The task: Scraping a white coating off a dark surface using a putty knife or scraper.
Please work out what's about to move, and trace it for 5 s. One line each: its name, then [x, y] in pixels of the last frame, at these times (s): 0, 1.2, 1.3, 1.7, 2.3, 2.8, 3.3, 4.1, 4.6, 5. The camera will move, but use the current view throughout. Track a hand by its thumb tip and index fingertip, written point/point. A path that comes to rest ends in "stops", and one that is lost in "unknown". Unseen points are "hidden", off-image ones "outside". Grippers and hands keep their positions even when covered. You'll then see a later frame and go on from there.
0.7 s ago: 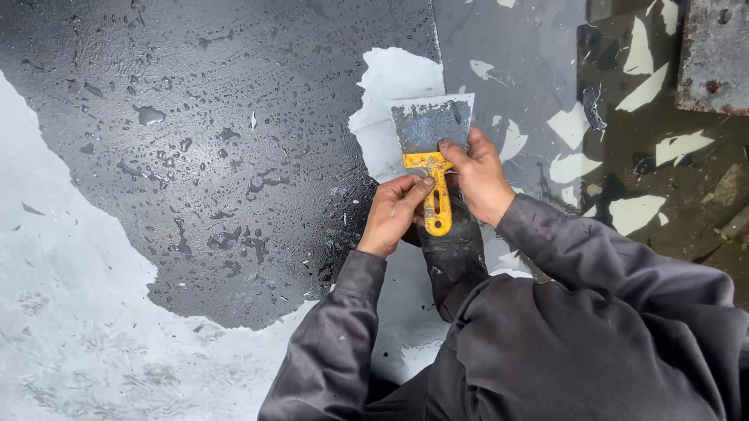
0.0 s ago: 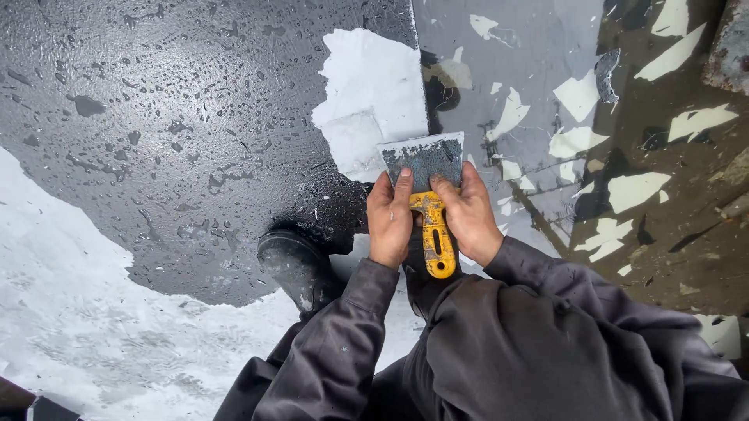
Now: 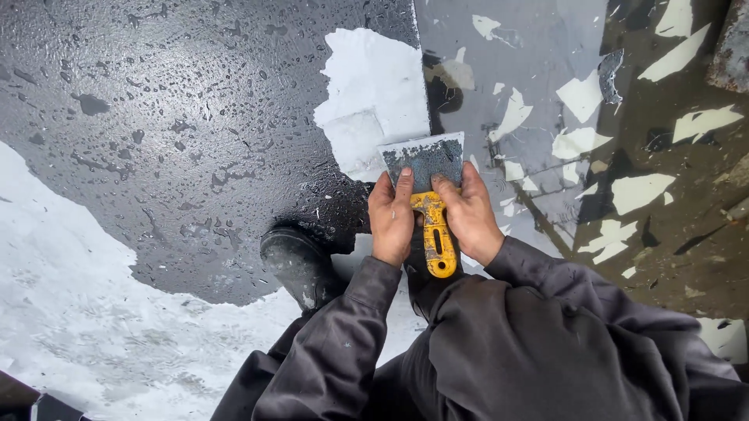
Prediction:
yellow-handled putty knife: [429, 199] [414, 132] [411, 130] [398, 120] [409, 129] [391, 101] [289, 51] [396, 84] [293, 132] [196, 59]
left hand: [408, 168]/[415, 168] [385, 105]/[390, 103] [384, 101]/[388, 101] [373, 80]/[377, 77] [386, 92]/[398, 86] [363, 84]/[379, 82] [260, 41]/[275, 46] [330, 213]/[293, 197] outside/[281, 405] outside/[310, 394]
right hand: [439, 175]/[440, 165] [415, 101]/[411, 96] [414, 96]/[413, 95] [400, 81]/[396, 77] [407, 104]/[414, 81] [382, 76]/[396, 60] [294, 33]/[317, 21] [422, 142]/[435, 125] [370, 142]/[357, 127] [219, 19]/outside

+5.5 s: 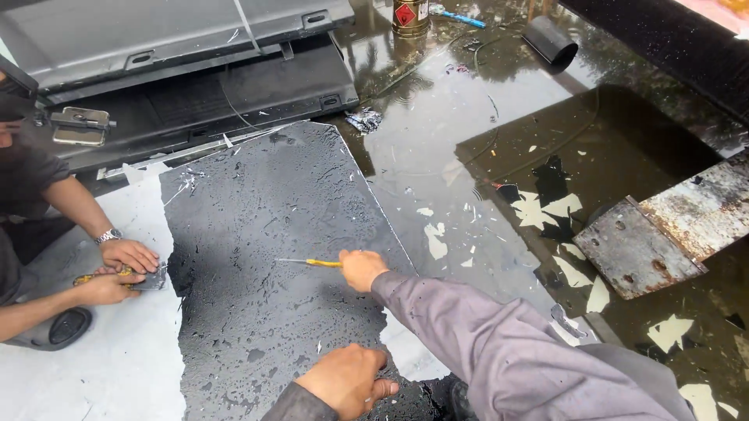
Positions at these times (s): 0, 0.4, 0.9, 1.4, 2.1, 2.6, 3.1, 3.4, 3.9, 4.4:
yellow-handled putty knife: [312, 262] [328, 267] [351, 258] [354, 275] [359, 277] [368, 269] [746, 355] outside hidden hidden
left hand: [397, 391]/[371, 378] [401, 379]/[375, 367] [378, 352]/[366, 350] [390, 346]/[370, 344] [394, 362]/[369, 359] [406, 346]/[372, 356] unknown
right hand: [349, 272]/[349, 266] [343, 284]/[350, 279] [368, 259]/[370, 249] [374, 268]/[370, 260] [382, 277]/[384, 268] [391, 271]/[393, 266] outside unknown

